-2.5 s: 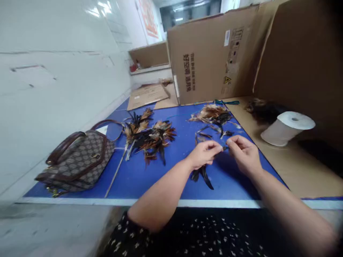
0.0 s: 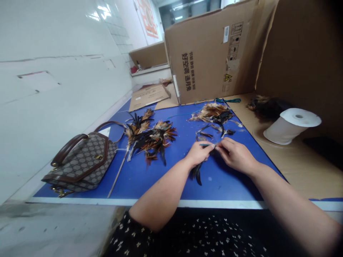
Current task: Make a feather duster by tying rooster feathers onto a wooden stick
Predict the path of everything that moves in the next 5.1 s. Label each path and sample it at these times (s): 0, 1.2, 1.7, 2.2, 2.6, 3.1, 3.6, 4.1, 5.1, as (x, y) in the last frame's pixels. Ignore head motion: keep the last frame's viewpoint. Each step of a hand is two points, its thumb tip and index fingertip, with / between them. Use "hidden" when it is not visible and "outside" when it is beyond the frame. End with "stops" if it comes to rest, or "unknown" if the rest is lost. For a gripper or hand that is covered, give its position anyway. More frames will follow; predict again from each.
bunch of dark feathers tied with green string: (197, 171) (204, 171) (203, 169) (206, 167) (203, 169) (203, 171) (203, 171) (207, 162) (213, 160)
left hand: (217, 144)/(215, 147) (215, 144)/(218, 142) (216, 146)/(219, 145) (208, 143)/(209, 145) (214, 145)/(212, 146) (210, 143)/(212, 146) (209, 143)/(211, 146) (213, 140)/(213, 141) (211, 138)/(210, 141)
right hand: (218, 149)/(218, 150) (219, 143)/(218, 144) (219, 147)/(219, 148) (219, 145)/(218, 144) (219, 146)/(218, 145) (226, 138)/(225, 141) (219, 142)/(218, 142) (220, 144)/(225, 150) (219, 141)/(221, 147)

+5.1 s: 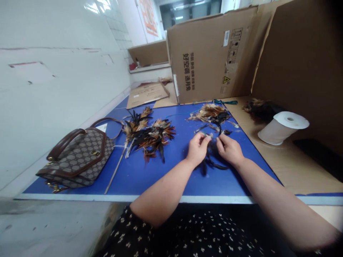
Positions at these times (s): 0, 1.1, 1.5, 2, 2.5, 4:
bunch of dark feathers tied with green string: (211, 157) (203, 160) (203, 160) (203, 162) (202, 165) (201, 162)
left hand: (210, 136)/(209, 139) (210, 136)/(210, 138) (213, 139)/(208, 133) stops
right hand: (217, 140)/(218, 145) (217, 141)/(213, 136) (215, 142)/(211, 134) (215, 142)/(211, 140) (212, 146)/(211, 149) (221, 144)/(216, 140)

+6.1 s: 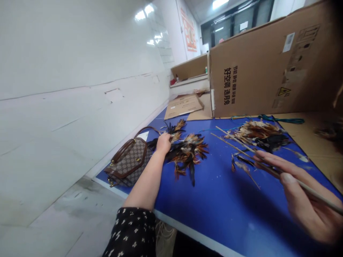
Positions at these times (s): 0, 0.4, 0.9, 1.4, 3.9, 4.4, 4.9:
pair of thin wooden sticks: (279, 173) (258, 176) (262, 171) (243, 157) (214, 163) (210, 167) (192, 153)
left hand: (168, 139)/(172, 138) (200, 159)/(207, 161) (242, 157)/(245, 158) (237, 124)/(235, 124) (213, 130)/(214, 128) (234, 146)/(233, 149) (209, 148)/(208, 149)
right hand: (276, 174)/(261, 156) (248, 170)/(239, 154) (258, 171)/(249, 156) (261, 176)/(244, 163) unknown

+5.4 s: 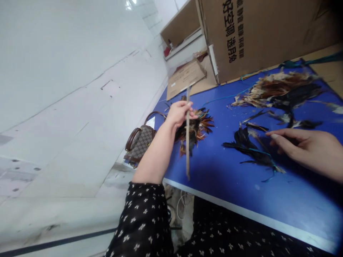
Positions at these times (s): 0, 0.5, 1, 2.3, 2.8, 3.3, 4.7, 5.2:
pair of thin wooden sticks: (188, 130) (175, 84) (209, 125) (218, 164) (198, 163) (193, 145) (215, 130) (217, 132)
large white-handled scissors: outside outside outside outside hidden hidden (268, 131) (266, 131)
left hand: (195, 103)/(192, 106) (180, 82)/(179, 81) (228, 115)/(226, 119) (252, 154)/(252, 152) (224, 146)/(222, 150) (229, 117)/(232, 121) (242, 115)/(244, 118) (248, 116)/(250, 120)
right hand: (272, 138)/(270, 137) (272, 139)/(266, 139) (284, 135)/(266, 133) outside unknown

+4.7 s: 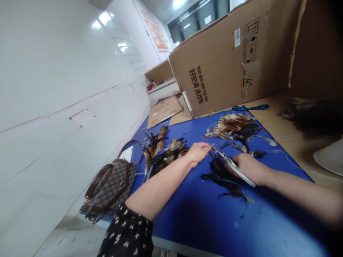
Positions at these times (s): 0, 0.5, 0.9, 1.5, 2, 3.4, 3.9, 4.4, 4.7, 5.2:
pair of thin wooden sticks: (192, 163) (193, 164) (190, 160) (194, 179) (192, 188) (260, 153) (142, 171) (161, 188) (173, 200) (173, 206)
large white-handled scissors: (232, 163) (230, 163) (236, 149) (235, 173) (245, 179) (333, 188) (272, 193) (242, 195) (231, 196) (231, 201)
left hand: (212, 148)/(213, 150) (216, 149)/(218, 152) (212, 143)/(214, 144) (225, 158)/(219, 163) (231, 164)/(225, 169) (184, 151)/(198, 156) (90, 128)/(92, 127) (183, 164)/(189, 168) (201, 177)/(203, 179) (205, 176)/(213, 180)
right hand: (225, 164)/(236, 172) (226, 163)/(234, 170) (226, 154)/(234, 160) (225, 173)/(226, 166) (227, 178)/(230, 169) (254, 148)/(245, 146) unknown

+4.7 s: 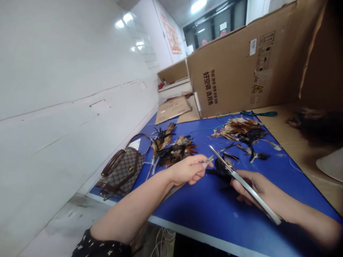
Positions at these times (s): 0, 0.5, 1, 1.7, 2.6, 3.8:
pair of thin wooden sticks: (183, 182) (183, 187) (185, 189) (184, 192) (185, 183) (188, 185)
large white-handled scissors: (237, 178) (236, 183) (240, 183) (238, 187) (235, 182) (244, 169)
left hand: (210, 165)/(211, 168) (214, 164)/(219, 170) (217, 167)/(223, 171) (217, 170)/(222, 177) (215, 162)/(217, 169) (220, 166)/(220, 175)
right hand: (229, 187)/(237, 192) (229, 193)/(237, 198) (235, 190)/(241, 200) (233, 196)/(238, 204) (225, 188)/(238, 198) (232, 177)/(232, 171)

